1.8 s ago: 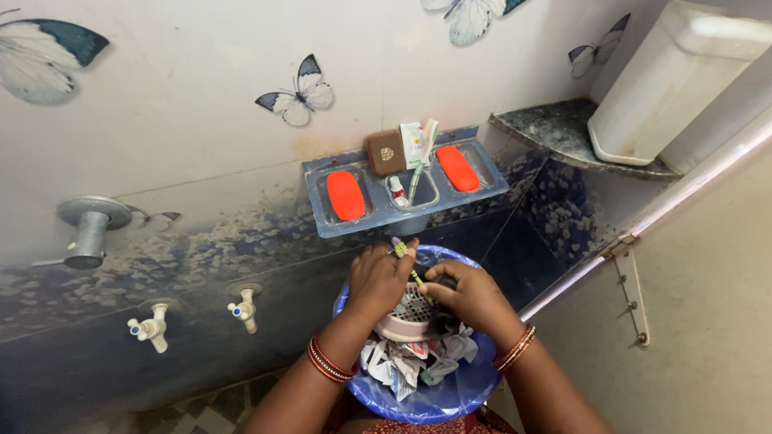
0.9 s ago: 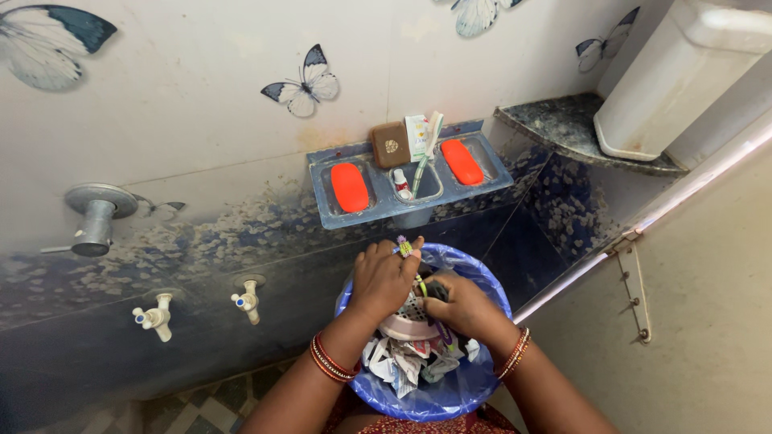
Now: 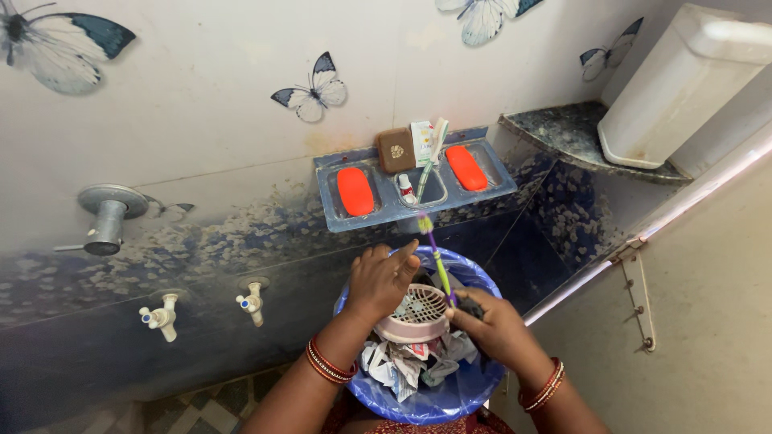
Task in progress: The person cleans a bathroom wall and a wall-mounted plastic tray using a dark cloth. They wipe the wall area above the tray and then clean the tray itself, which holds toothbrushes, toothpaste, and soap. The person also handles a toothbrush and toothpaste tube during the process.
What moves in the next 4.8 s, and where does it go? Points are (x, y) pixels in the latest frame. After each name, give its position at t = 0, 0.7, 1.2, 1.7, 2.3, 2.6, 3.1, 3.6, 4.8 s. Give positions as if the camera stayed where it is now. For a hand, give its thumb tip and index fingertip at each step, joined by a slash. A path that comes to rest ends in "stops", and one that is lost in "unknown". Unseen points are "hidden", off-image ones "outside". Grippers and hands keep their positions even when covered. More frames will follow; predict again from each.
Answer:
purple and green toothbrush: (440, 268) (385, 239) (380, 259) (383, 260) (385, 260) (384, 259) (386, 257) (394, 253) (387, 258)
pale green and white toothbrush: (429, 163) (429, 163) (429, 163) (429, 163) (426, 158) (427, 158) (487, 157) (523, 216) (397, 258)
dark cloth: (469, 307) (424, 270) (428, 294) (471, 215) (440, 200) (441, 202) (516, 202) (532, 243) (422, 275)
left hand: (418, 264)/(413, 245) (397, 259)/(395, 247) (393, 258)/(401, 244) (394, 257)/(401, 245) (396, 259)/(400, 244) (396, 258)/(401, 243) (398, 257)/(403, 242) (407, 256)/(410, 241) (402, 266)/(410, 242)
right hand: (447, 313)/(446, 302) (414, 281)/(418, 265) (412, 306)/(412, 288) (444, 223)/(451, 215) (414, 190)/(423, 155) (411, 183)/(422, 153) (509, 171)/(502, 143) (539, 214)/(532, 187) (400, 286)/(388, 260)

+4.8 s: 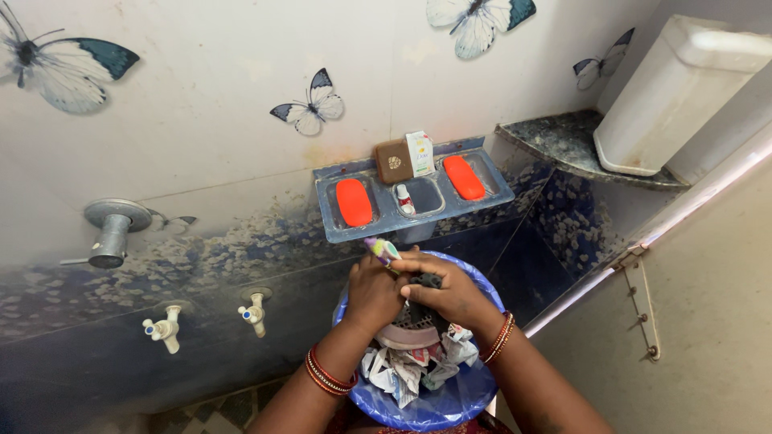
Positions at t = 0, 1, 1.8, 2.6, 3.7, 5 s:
red and white toothpaste tube: hidden hidden hidden (425, 191) (476, 235) (461, 299)
dark cloth: (426, 282) (443, 303) (464, 220) (466, 199) (516, 231) (483, 295)
right hand: (403, 293)/(393, 267) (435, 317)/(434, 293) (443, 227)/(449, 217) (438, 165)/(437, 168) (489, 233)/(494, 213) (468, 302)/(466, 284)

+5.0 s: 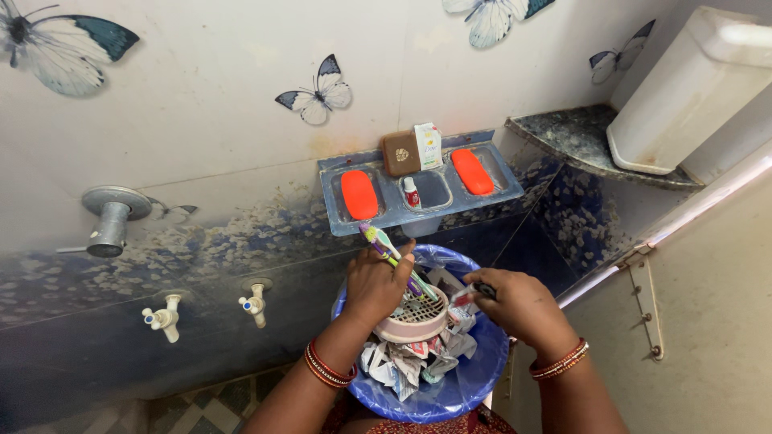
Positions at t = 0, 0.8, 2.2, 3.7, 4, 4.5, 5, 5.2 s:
pale green and white toothbrush: (404, 265) (403, 266) (399, 258) (406, 258) (438, 254) (490, 239) (500, 226) (508, 216)
red and white toothpaste tube: (463, 294) (436, 306) (418, 298) (425, 300) (428, 299) stops
dark cloth: (485, 291) (463, 303) (430, 284) (432, 272) (459, 271) (498, 265) (508, 254) (511, 248)
right hand: (470, 298)/(468, 279) (443, 310)/(442, 290) (416, 292)/(418, 271) (419, 277)/(415, 259) (444, 274)/(445, 256) (481, 255)/(483, 239) (492, 235)/(492, 227) (496, 226)/(501, 216)

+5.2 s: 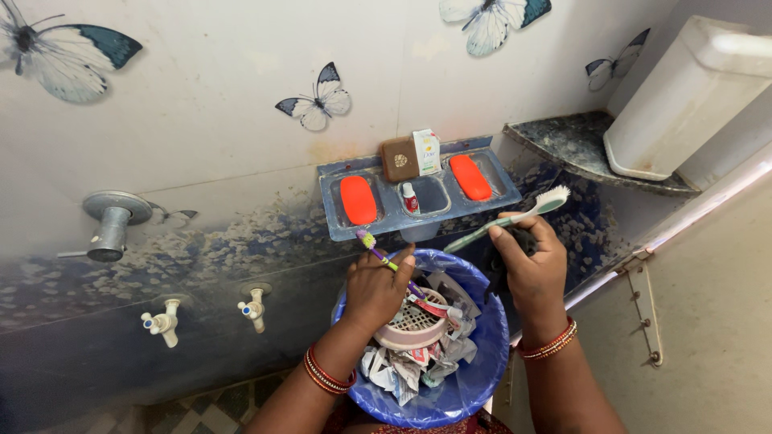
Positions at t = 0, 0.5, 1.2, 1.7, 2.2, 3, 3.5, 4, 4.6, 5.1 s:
pale green and white toothbrush: (507, 222) (499, 192) (460, 180) (441, 189) (428, 234) (391, 253) (390, 258) stops
small sachet: (427, 152) (427, 152) (427, 152) (427, 152) (427, 152) (427, 152) (427, 152) (422, 152) (457, 128) (550, 94)
dark cloth: (509, 253) (515, 217) (475, 199) (460, 206) (454, 249) (409, 261) (414, 264) (467, 190) (489, 174) (558, 109)
left hand: (410, 263)/(410, 248) (409, 263)/(410, 249) (407, 264)/(406, 250) (406, 264)/(406, 249) (405, 262)/(403, 248) (401, 273)/(390, 271) (402, 271)/(397, 260) (407, 269)/(405, 252) stops
right hand: (494, 231)/(499, 221) (488, 199)/(499, 190) (452, 190)/(461, 186) (438, 200)/(446, 190) (431, 246)/(437, 228) (396, 266)/(399, 253) (404, 276)/(393, 253) (438, 159)/(445, 160) (468, 141)/(472, 142) (541, 107)/(555, 111)

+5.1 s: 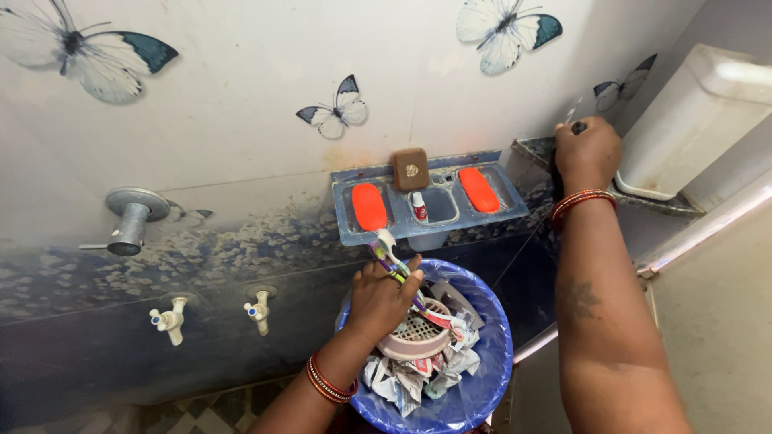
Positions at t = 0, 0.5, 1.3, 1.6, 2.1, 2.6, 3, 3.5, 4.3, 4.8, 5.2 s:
small sachet: (571, 115) (564, 117) (557, 122) stops
dark cloth: (577, 129) (567, 126) (530, 156) (505, 165) (502, 174) (519, 209) (485, 225) (488, 222) (459, 184) (463, 196) (462, 226)
right hand: (560, 127)/(574, 131) (546, 129)/(562, 131) (531, 168)/(535, 134) (515, 170)/(511, 155) (511, 183)/(498, 170) (531, 213)/(518, 197) (489, 239)/(478, 218) (498, 237)/(485, 212) (465, 185)/(454, 172) (468, 199)/(456, 190) (471, 231)/(459, 218)

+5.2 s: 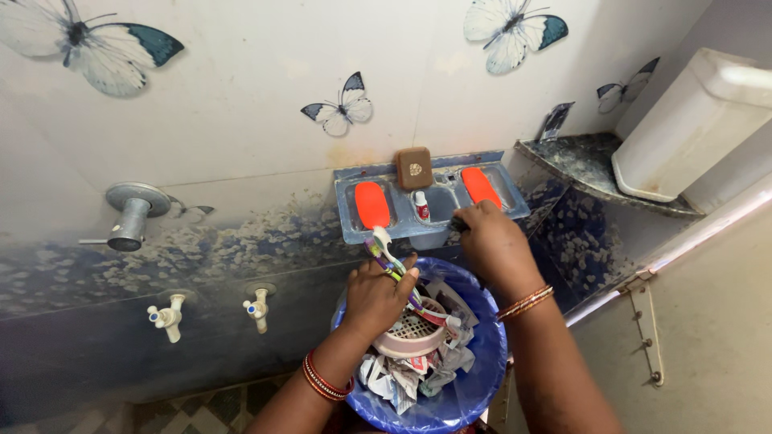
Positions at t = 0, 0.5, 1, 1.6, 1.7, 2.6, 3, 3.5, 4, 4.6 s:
dark cloth: (460, 223) (409, 218) (402, 221) (437, 238) (448, 235) (453, 238) (457, 236) (528, 217) (488, 222) (481, 221)
right hand: (468, 228)/(457, 215) (421, 218)/(405, 200) (410, 229)/(399, 217) (448, 252)/(431, 228) (459, 250)/(442, 227) (463, 251)/(451, 226) (468, 250)/(457, 224) (533, 225)/(531, 202) (487, 245)/(488, 213) (485, 244)/(482, 213)

